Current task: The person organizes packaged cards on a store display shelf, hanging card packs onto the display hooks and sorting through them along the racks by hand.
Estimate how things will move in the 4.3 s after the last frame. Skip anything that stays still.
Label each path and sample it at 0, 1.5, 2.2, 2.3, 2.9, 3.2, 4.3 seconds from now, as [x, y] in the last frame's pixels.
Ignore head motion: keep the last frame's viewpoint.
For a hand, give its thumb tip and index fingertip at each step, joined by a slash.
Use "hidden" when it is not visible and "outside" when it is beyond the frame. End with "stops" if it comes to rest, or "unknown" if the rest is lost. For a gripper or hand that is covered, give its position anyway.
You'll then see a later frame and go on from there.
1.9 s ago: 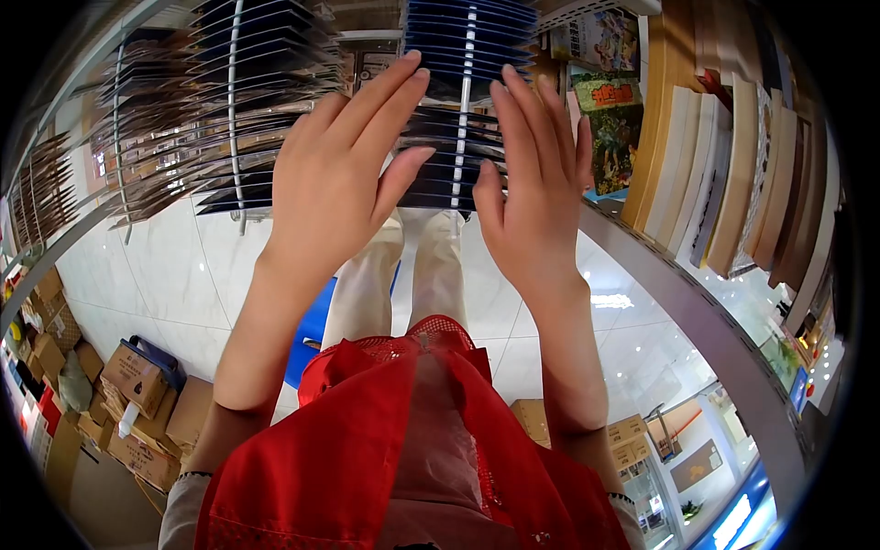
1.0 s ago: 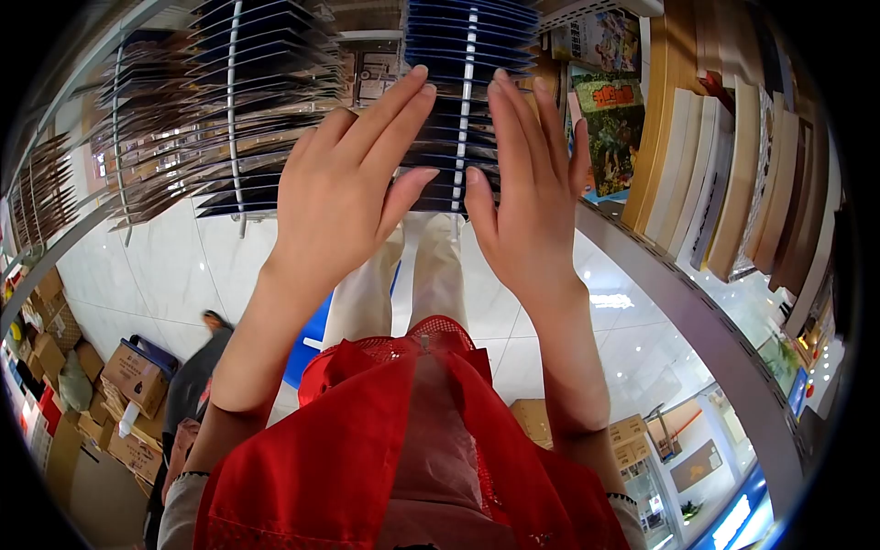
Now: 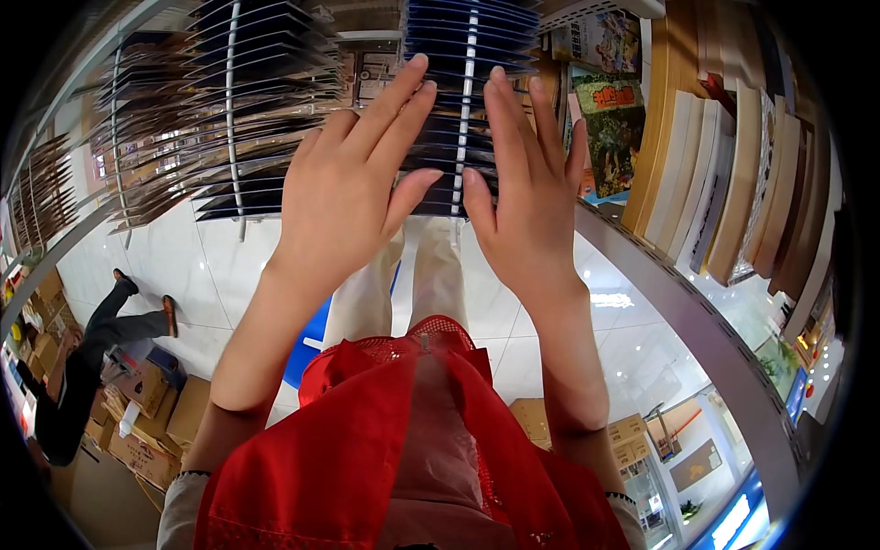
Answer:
left hand: [425, 168]/[424, 88] [431, 160]/[422, 75] [435, 158]/[427, 58] [435, 160]/[425, 56] [440, 156]/[434, 52] [445, 144]/[431, 33] [440, 146]/[425, 36]
right hand: [460, 175]/[484, 91] [457, 177]/[493, 93] [461, 166]/[499, 84] [461, 168]/[501, 83] [464, 154]/[496, 72] [468, 137]/[502, 52] [457, 137]/[497, 49]

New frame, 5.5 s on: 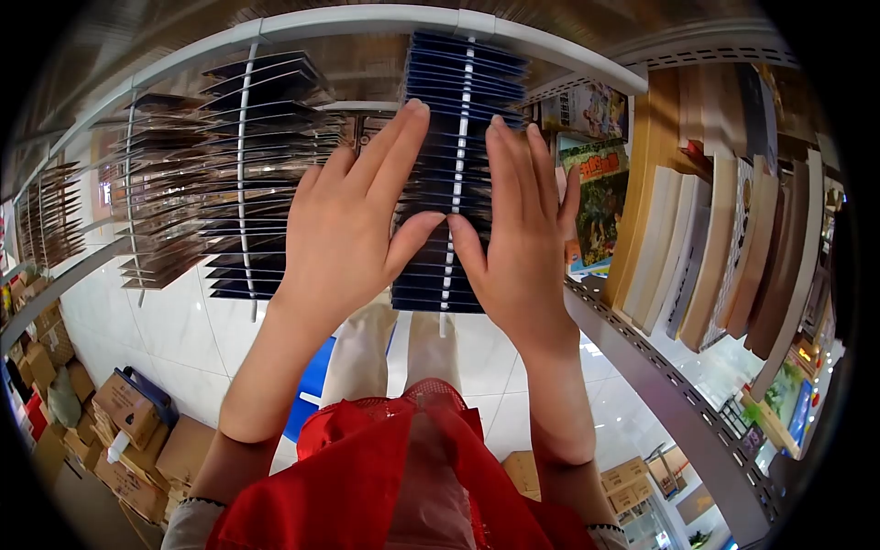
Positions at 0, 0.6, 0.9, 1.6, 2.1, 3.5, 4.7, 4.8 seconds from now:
row of dark blue card packs: [458, 176] [459, 170] [459, 169] [456, 184] [456, 191] [456, 195] stops
left hand: [432, 218]/[419, 111] [441, 217]/[424, 101] [443, 213]/[414, 111] [406, 304]/[403, 270] [416, 331]/[405, 301] unknown
right hand: [447, 221]/[487, 135] [448, 209]/[492, 119] [447, 220]/[487, 128] [487, 304]/[478, 283] [469, 321]/[464, 302] [463, 326]/[466, 301] [469, 312]/[474, 278] [465, 314]/[471, 282]

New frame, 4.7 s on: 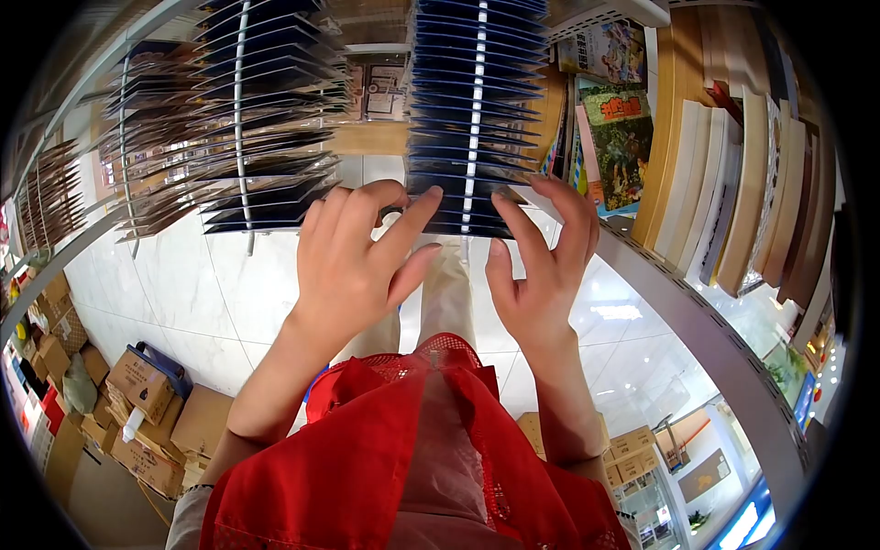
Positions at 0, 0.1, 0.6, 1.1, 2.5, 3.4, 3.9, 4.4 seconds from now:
left hand: [429, 247]/[434, 194] [429, 252]/[434, 197] [439, 244]/[436, 186] [441, 239]/[437, 173] [440, 228]/[435, 159] [440, 210]/[430, 139] [440, 227]/[430, 145] [436, 211]/[426, 128]
right hand: [493, 239]/[499, 197] [489, 241]/[495, 201] [489, 230]/[498, 187] [492, 229]/[507, 180] [487, 221]/[506, 169] [493, 209]/[508, 149] [484, 216]/[506, 157] [488, 203]/[505, 140]

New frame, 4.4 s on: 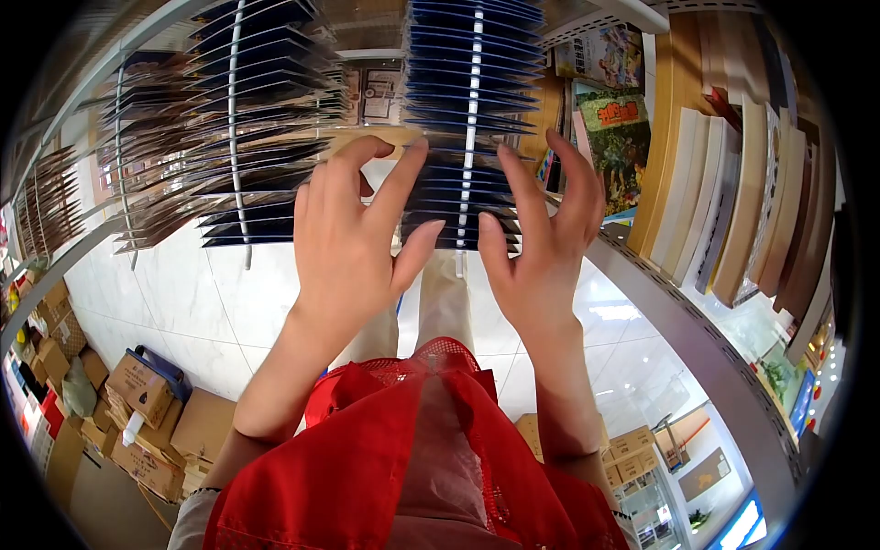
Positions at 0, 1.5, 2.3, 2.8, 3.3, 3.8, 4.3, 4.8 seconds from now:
left hand: [431, 225]/[420, 143] [439, 232]/[424, 140] [435, 223]/[418, 129] [442, 189]/[426, 88] [445, 215]/[424, 111] [448, 191]/[432, 86] [448, 213]/[428, 106] [443, 175]/[424, 76]
right hand: [483, 217]/[500, 154] [478, 219]/[497, 154] [482, 209]/[503, 143] [474, 179]/[505, 103] [477, 205]/[500, 129] [477, 178]/[508, 100] [478, 199]/[508, 120] [480, 172]/[511, 98]

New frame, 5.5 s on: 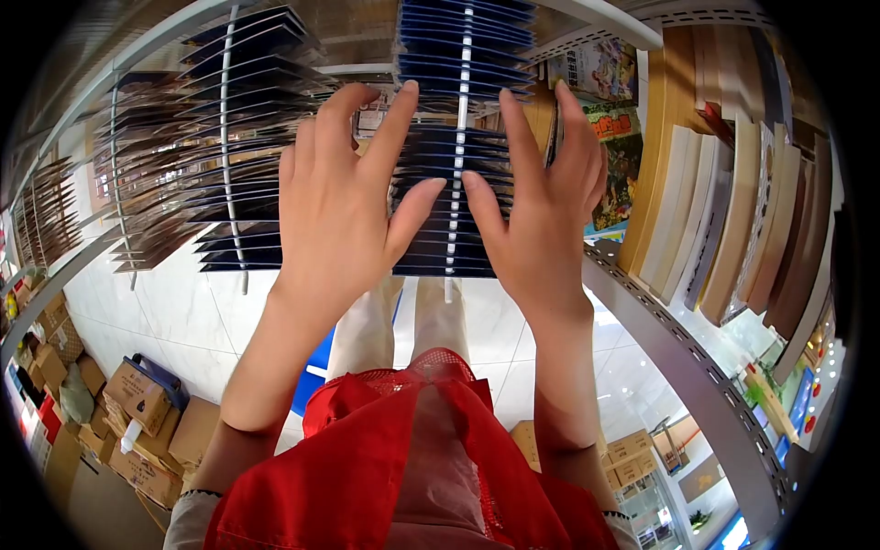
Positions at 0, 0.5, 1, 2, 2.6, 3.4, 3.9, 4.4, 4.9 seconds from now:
left hand: [428, 182]/[410, 90] [427, 208]/[408, 113] [435, 167]/[414, 83] [426, 151]/[403, 76] [437, 137]/[413, 58] [440, 114]/[413, 37] [433, 151]/[412, 55] [435, 128]/[409, 46] [440, 102]/[412, 21]
right hand: [463, 179]/[501, 102] [462, 203]/[499, 125] [461, 162]/[496, 91] [455, 160]/[491, 88] [459, 149]/[502, 75] [461, 129]/[506, 58] [462, 151]/[506, 74] [462, 128]/[501, 54] [462, 112]/[502, 43]

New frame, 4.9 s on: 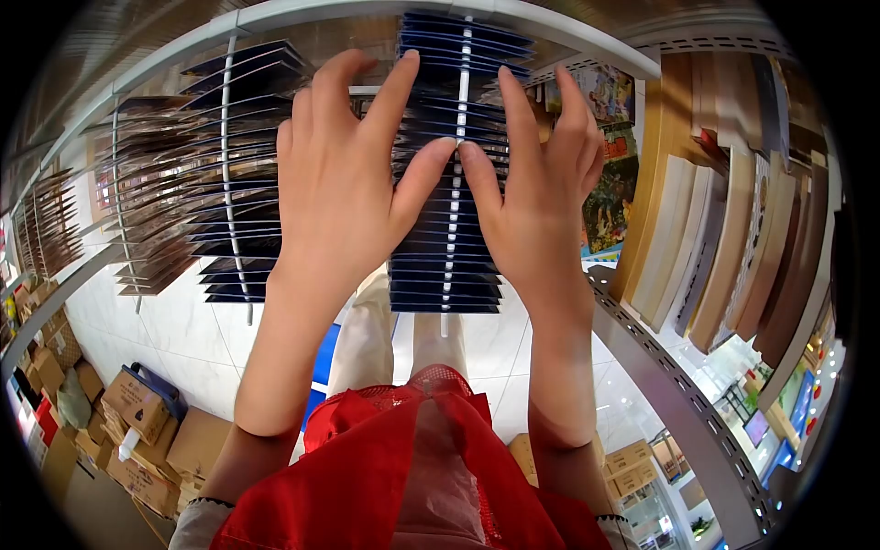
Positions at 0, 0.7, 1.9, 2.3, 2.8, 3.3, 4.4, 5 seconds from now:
left hand: [438, 146]/[410, 62] [438, 144]/[410, 60] [455, 117]/[418, 44] [453, 112]/[428, 42] [451, 97]/[427, 35] [466, 93]/[439, 32] [422, 241]/[377, 110] [340, 523]/[306, 524]
right hand: [459, 152]/[500, 84] [458, 149]/[505, 79] [459, 129]/[499, 58] [458, 126]/[496, 57] [472, 124]/[498, 53] [463, 120]/[497, 54] [462, 257]/[547, 127] outside

